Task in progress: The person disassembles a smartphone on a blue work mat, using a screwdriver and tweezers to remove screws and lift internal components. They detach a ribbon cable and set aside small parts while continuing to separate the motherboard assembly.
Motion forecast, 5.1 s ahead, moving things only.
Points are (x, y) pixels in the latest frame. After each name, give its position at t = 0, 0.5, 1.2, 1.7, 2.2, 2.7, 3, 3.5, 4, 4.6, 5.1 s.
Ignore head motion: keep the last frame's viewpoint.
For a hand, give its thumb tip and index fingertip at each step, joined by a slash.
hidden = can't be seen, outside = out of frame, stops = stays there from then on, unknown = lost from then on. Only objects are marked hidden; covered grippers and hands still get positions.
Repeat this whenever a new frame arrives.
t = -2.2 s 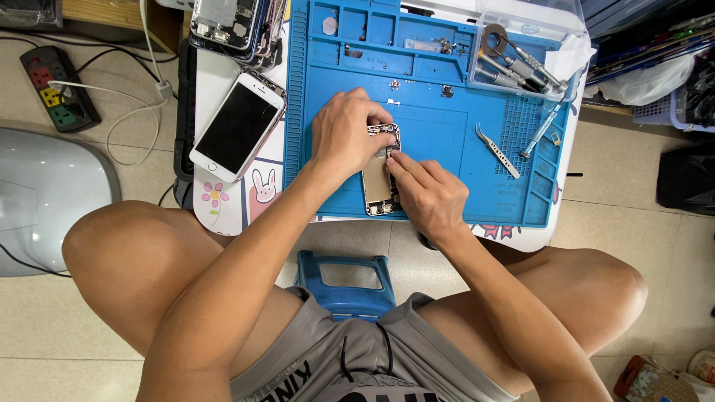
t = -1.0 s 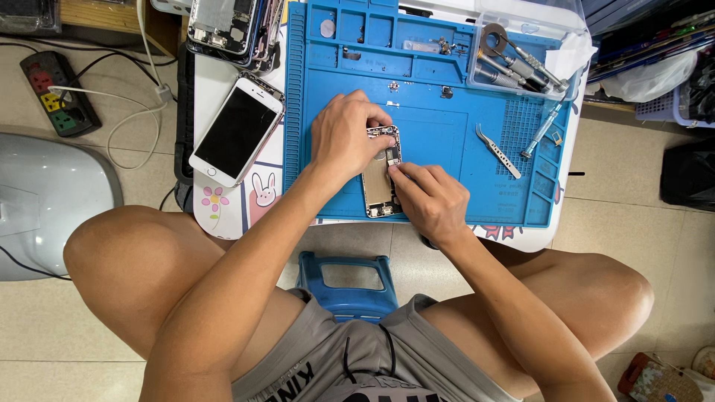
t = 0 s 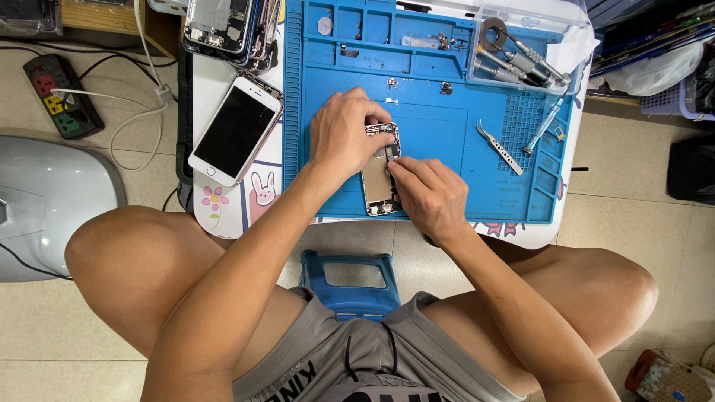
opened smartphone chassis: (381, 170) (382, 171) (381, 170) (381, 170) (381, 170) (380, 170) (380, 170) (380, 170) (379, 171) (393, 180) (393, 180)
left hand: (388, 140)/(389, 122) (387, 139)/(389, 122) (386, 140)/(389, 123) (388, 139)/(389, 123) (387, 140)/(389, 123) (386, 139)/(388, 123) (387, 139)/(388, 123) (387, 139)/(388, 123) (387, 139)/(389, 122) (434, 163)/(438, 142) (426, 141)/(429, 137)
right hand: (399, 168)/(391, 167) (399, 169)/(391, 167) (398, 167)/(390, 166) (397, 166)/(390, 165) (397, 166)/(389, 166) (396, 165)/(390, 163) (396, 165)/(390, 163) (397, 165)/(390, 164) (398, 162)/(390, 161) (456, 147)/(445, 138) (451, 145)/(444, 137)

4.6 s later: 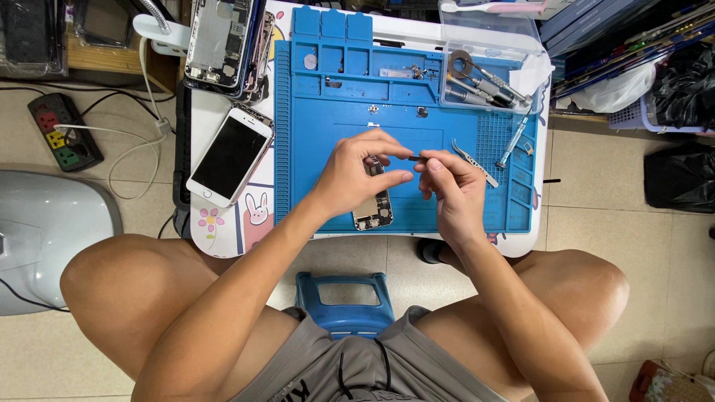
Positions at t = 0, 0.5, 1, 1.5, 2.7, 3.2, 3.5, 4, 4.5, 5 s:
opened smartphone chassis: (370, 198) (370, 198) (370, 198) (370, 198) (372, 182) (373, 181) (372, 183) (373, 190) (382, 189) (383, 188)
small thin dark strip: (414, 159) (413, 157) (422, 153) (429, 162) hidden hidden hidden hidden hidden hidden
left hand: (411, 176)/(413, 157) (402, 157)/(405, 153) (403, 163)/(401, 147) (361, 111)/(365, 133) (388, 147)/(367, 160) (389, 144)/(386, 131) (375, 152)/(375, 137) (352, 181)/(382, 170) (362, 183)/(388, 175) (359, 175)/(382, 165)
right hand: (431, 162)/(421, 154) (426, 160)/(420, 153) (434, 157)/(428, 147) (432, 166)/(429, 168) (490, 55)/(485, 50) (478, 55)/(473, 51) (506, 50)/(498, 44) (481, 148)/(477, 145) (475, 162)/(480, 154) (512, 141)/(517, 142)

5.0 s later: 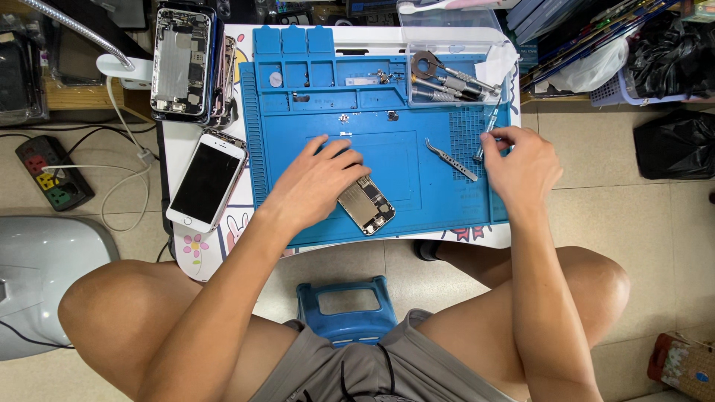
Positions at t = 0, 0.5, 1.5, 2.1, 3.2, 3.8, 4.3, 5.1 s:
blue precision screwdriver: (489, 128) (499, 122) (395, 165) (378, 171) (353, 174) stops
left hand: (338, 188)/(359, 175) (343, 209)/(357, 182) (368, 186)/(362, 182) (370, 177)/(359, 188) (368, 191)/(374, 176) stops
right hand: (485, 137)/(491, 138) (498, 134)/(503, 142) (405, 160)/(414, 158) (397, 168)/(401, 167) (386, 160)/(386, 158) (386, 171)/(384, 159) (384, 173)/(382, 163) (387, 177)/(385, 164)

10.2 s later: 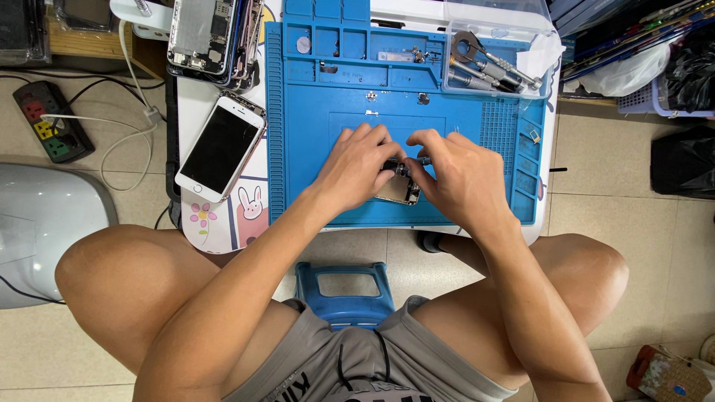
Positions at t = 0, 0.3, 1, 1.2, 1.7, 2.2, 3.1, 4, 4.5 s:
left hand: (390, 174)/(397, 157) (390, 174)/(398, 157) (389, 174)/(397, 158) (389, 174)/(398, 160) (389, 174)/(396, 161) (390, 176)/(393, 158) (386, 171)/(382, 178) (385, 173)/(384, 171) (384, 172)/(386, 171)

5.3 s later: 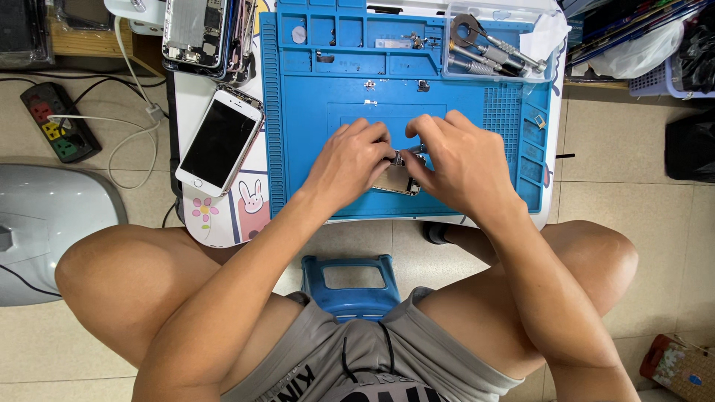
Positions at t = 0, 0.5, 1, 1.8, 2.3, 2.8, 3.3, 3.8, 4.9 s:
blue precision screwdriver: (417, 150) (420, 151) (428, 147) (464, 132) (464, 132) (535, 90) (529, 51) (515, 38) (514, 39)
left hand: (385, 162)/(386, 160) (386, 162)/(385, 160) (386, 163)/(385, 161) (412, 174)/(408, 146) (420, 182)/(414, 146) (419, 180)/(410, 137) (391, 158)/(397, 149) (385, 158)/(393, 152) (388, 164)/(391, 155)
right hand: (407, 149)/(412, 138) (411, 152)/(414, 143) (420, 147)/(423, 138) (457, 129)/(464, 121) (457, 129)/(463, 120) (527, 78)/(530, 84) (533, 58)/(532, 43) (522, 41)/(511, 30) (470, 135)/(473, 132)

